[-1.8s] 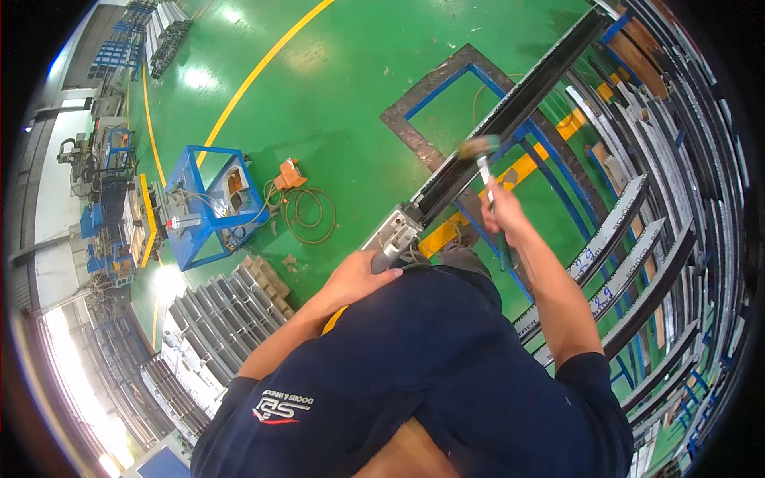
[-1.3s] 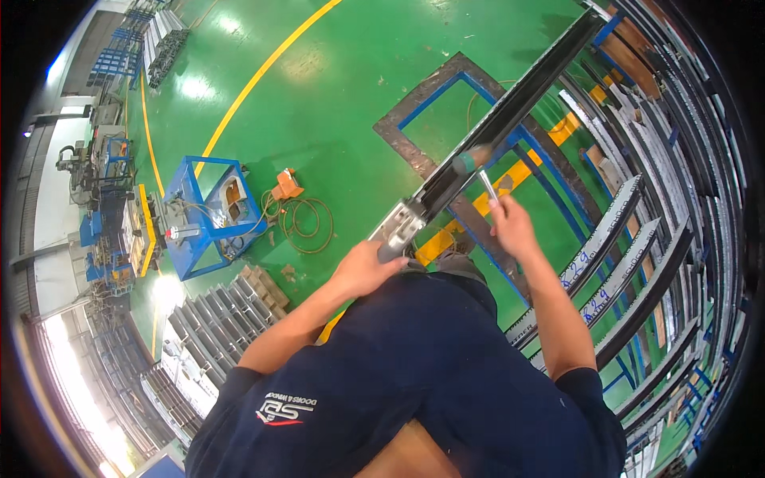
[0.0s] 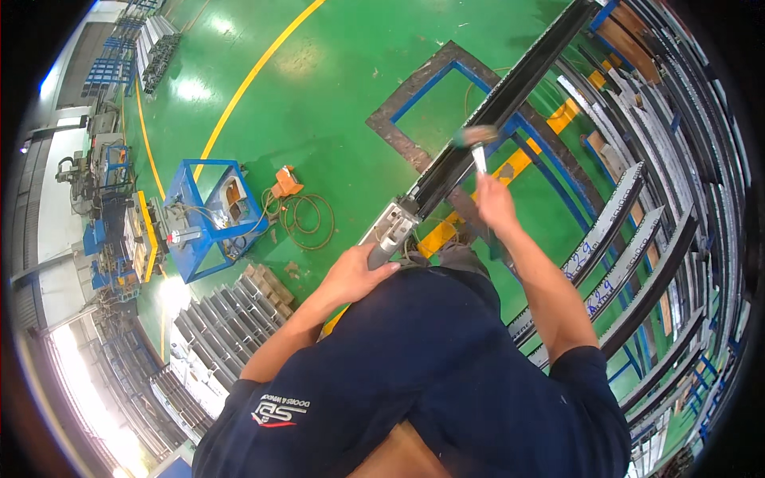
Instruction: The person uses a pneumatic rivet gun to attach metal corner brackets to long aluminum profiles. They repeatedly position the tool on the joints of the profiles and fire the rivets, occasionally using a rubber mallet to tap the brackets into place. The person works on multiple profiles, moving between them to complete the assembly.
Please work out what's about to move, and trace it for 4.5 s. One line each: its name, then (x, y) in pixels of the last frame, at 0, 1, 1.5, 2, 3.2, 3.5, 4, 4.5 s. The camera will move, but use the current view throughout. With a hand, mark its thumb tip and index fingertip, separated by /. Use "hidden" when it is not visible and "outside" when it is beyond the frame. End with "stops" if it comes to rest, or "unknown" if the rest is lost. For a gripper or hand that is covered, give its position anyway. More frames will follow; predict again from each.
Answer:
rubber mallet with green handle: (483, 174) (507, 241) (541, 333) (539, 315) (537, 339) stops
silver pneumatic rivet gun: (391, 231) (383, 240) (380, 248) (376, 251) (384, 246) (393, 232) (387, 252) (402, 242)
left hand: (397, 265)/(382, 259) (384, 276)/(375, 274) (383, 265)/(381, 262) (379, 258)/(377, 258) (376, 252)/(381, 253) (296, 330)/(328, 314) (107, 409)/(120, 460) (226, 351)/(262, 386)
right hand: (473, 181)/(474, 195) (501, 240)/(510, 238) (539, 330)/(547, 330) (535, 314)/(547, 313) (378, 284)/(400, 264) (361, 257)/(375, 247) (381, 266)/(386, 265) (377, 260)/(398, 260)

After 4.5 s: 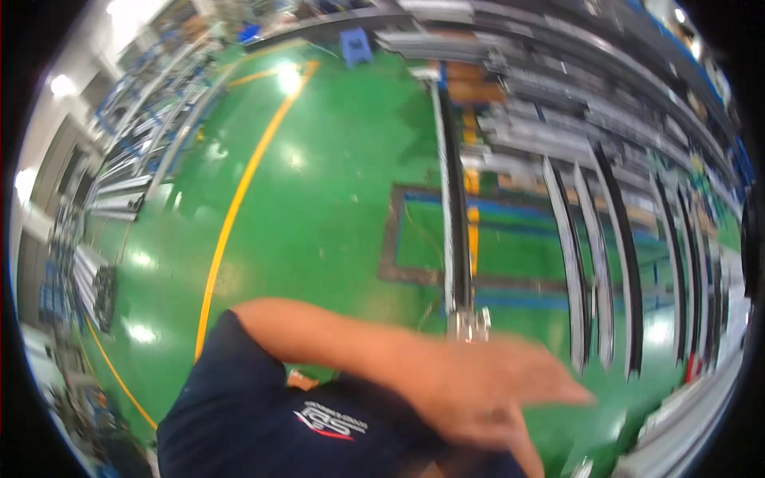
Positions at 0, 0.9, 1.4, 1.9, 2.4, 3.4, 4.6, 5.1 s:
silver pneumatic rivet gun: (471, 327) (458, 341) (453, 347) (447, 353) (442, 358) (474, 339) stops
long black aluminum profile: (452, 191) (451, 214) (454, 214) (453, 221) (454, 222) (459, 225) (466, 219) (467, 202)
left hand: (499, 419)/(547, 392) (430, 259)/(459, 250) (432, 258)/(460, 251) (431, 256)/(459, 251) (429, 257)/(458, 255) (439, 249)/(469, 243) (439, 250)/(469, 244) (438, 254)/(467, 249)
right hand: (467, 352)/(477, 342) (454, 363)/(461, 365) (446, 370)/(456, 370) (436, 378)/(451, 371) (434, 382)/(446, 376) (468, 360)/(478, 360) (468, 369)/(479, 358) (465, 373)/(473, 363)

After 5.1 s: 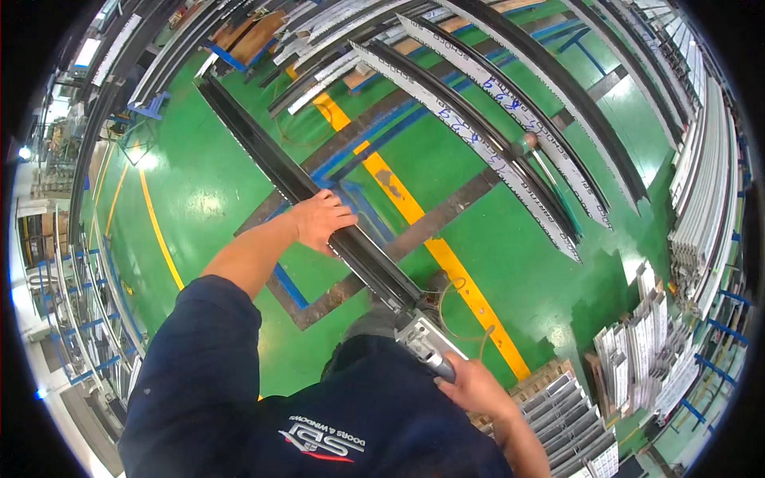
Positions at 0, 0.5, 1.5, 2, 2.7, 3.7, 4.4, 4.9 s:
silver pneumatic rivet gun: (428, 342) (424, 336) (430, 341) (434, 344) (426, 344) (425, 340) (419, 350) (420, 356)
long black aluminum profile: (301, 191) (294, 192) (244, 284) (244, 284) (244, 284) (301, 180) (313, 196) (315, 198)
left hand: (332, 255)/(355, 221) (337, 255)/(359, 215) outside outside outside (349, 255)/(367, 215) (336, 254)/(357, 218) (332, 251)/(357, 217)
right hand: (439, 384)/(443, 363) (426, 368)/(446, 350) (431, 359)/(444, 339) (437, 360)/(446, 346) (431, 363)/(444, 346) (424, 368)/(440, 348) (419, 385)/(431, 368) (424, 393)/(433, 373)

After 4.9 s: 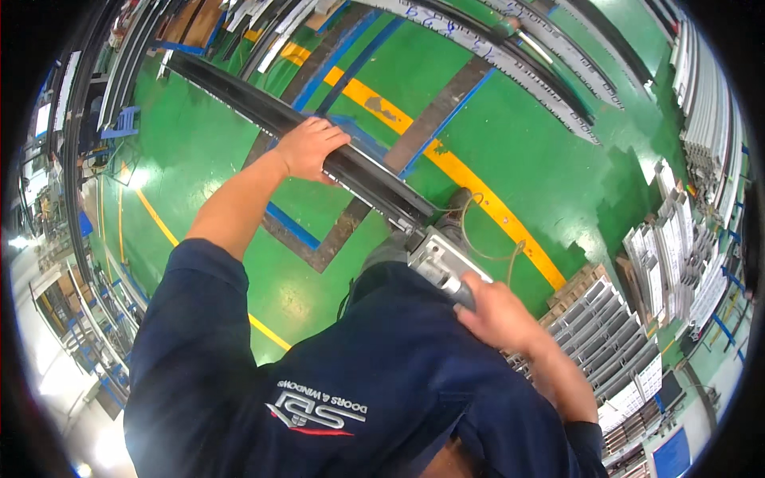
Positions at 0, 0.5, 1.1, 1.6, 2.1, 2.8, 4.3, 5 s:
silver pneumatic rivet gun: (446, 268) (448, 267) (453, 261) (437, 253) (497, 252) (494, 259) stops
long black aluminum profile: (295, 129) (302, 133) (306, 134) (316, 149) (324, 143) (332, 141) (322, 138) (319, 136)
left hand: (329, 180)/(346, 138) (326, 181)/(347, 140) (330, 175)/(347, 131) (396, 284)/(373, 272) (357, 179)/(362, 130) (341, 173)/(354, 129) (329, 167)/(343, 124) (336, 170)/(349, 124)
right hand: (459, 310)/(464, 285) (462, 321)/(468, 296) (468, 306)/(473, 279) (454, 289)/(449, 257) (514, 287)/(523, 264) (513, 306)/(517, 280) (516, 307)/(523, 292) (507, 303)/(519, 280)

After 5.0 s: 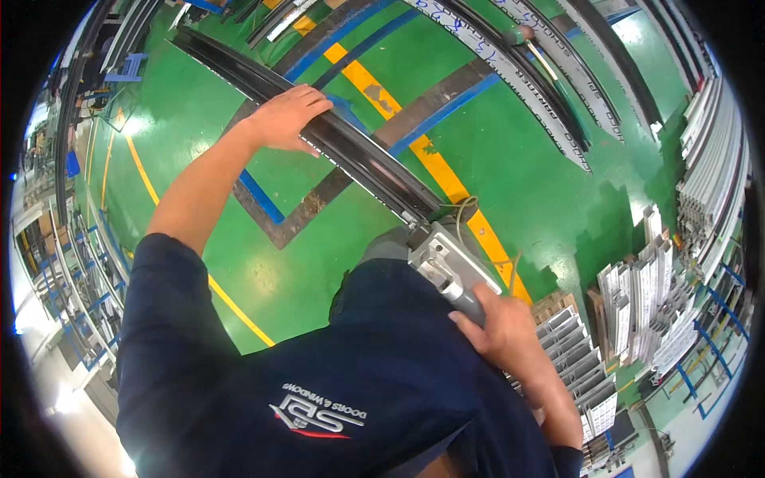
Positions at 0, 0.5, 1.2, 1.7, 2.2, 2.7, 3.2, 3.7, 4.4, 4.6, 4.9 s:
rubber mallet with green handle: (549, 72) (549, 72) (549, 72) (549, 72) (549, 72) (549, 72) (540, 76) (546, 52) (465, 133) (467, 163) (479, 179)
silver pneumatic rivet gun: (449, 269) (477, 206) (487, 227) (483, 243) (485, 222) (474, 243) (470, 273) stops
long black aluminum profile: (301, 111) (312, 85) (325, 82) (321, 91) (342, 91) stops
left hand: (313, 149)/(335, 105) (332, 117)/(350, 73) (327, 118)/(349, 75) (321, 123)/(348, 82) (386, 189)/(369, 180) (490, 264)/(497, 258) (488, 276)/(490, 283) (501, 278)/(499, 283) (502, 276)/(502, 282) (504, 280)/(501, 284) (505, 283)/(502, 287)
right hand: (459, 316)/(476, 295) (488, 243)/(507, 229) (499, 272)/(509, 248) (492, 285)/(501, 257) (489, 264)/(496, 240) (495, 300)/(503, 275) (531, 74)/(537, 70) (532, 58)/(533, 60) (447, 132)/(467, 148) (444, 158)/(478, 165) (454, 167)/(483, 173)

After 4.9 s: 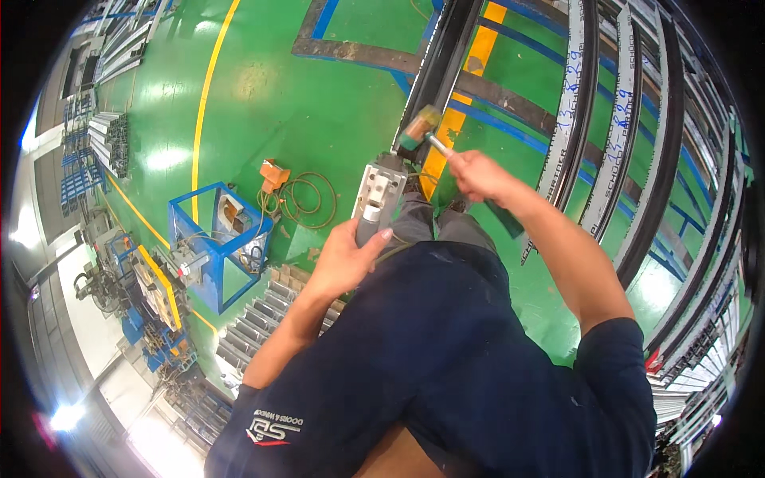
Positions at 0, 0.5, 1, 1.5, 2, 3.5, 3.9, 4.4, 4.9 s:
rubber mallet with green handle: (458, 163) (466, 140) (458, 164) (464, 100) (447, 137) (571, 164) (580, 171) (576, 198) (443, 354)
silver pneumatic rivet gun: (379, 197) (376, 207) (373, 217) (369, 217) (363, 239) (286, 260) (276, 250) (242, 234) (336, 229)
long black aluminum profile: (449, 43) (449, 43) (449, 43) (456, 20) (452, 44) stops
left hand: (388, 233)/(382, 235) (385, 242)/(379, 244) (382, 255)/(374, 257) (378, 255)/(371, 255) (371, 272)/(364, 268) (282, 272)/(281, 276) (274, 264)/(273, 268) (246, 259)/(243, 259) (344, 312)/(364, 271)
right hand: (454, 137)/(464, 166) (452, 131)/(461, 163) (446, 147)/(462, 178) (437, 88)/(460, 107) (420, 126)/(434, 139) (574, 154)/(581, 155) (580, 162)/(589, 163) (588, 175)/(605, 170) (349, 344)/(354, 274)

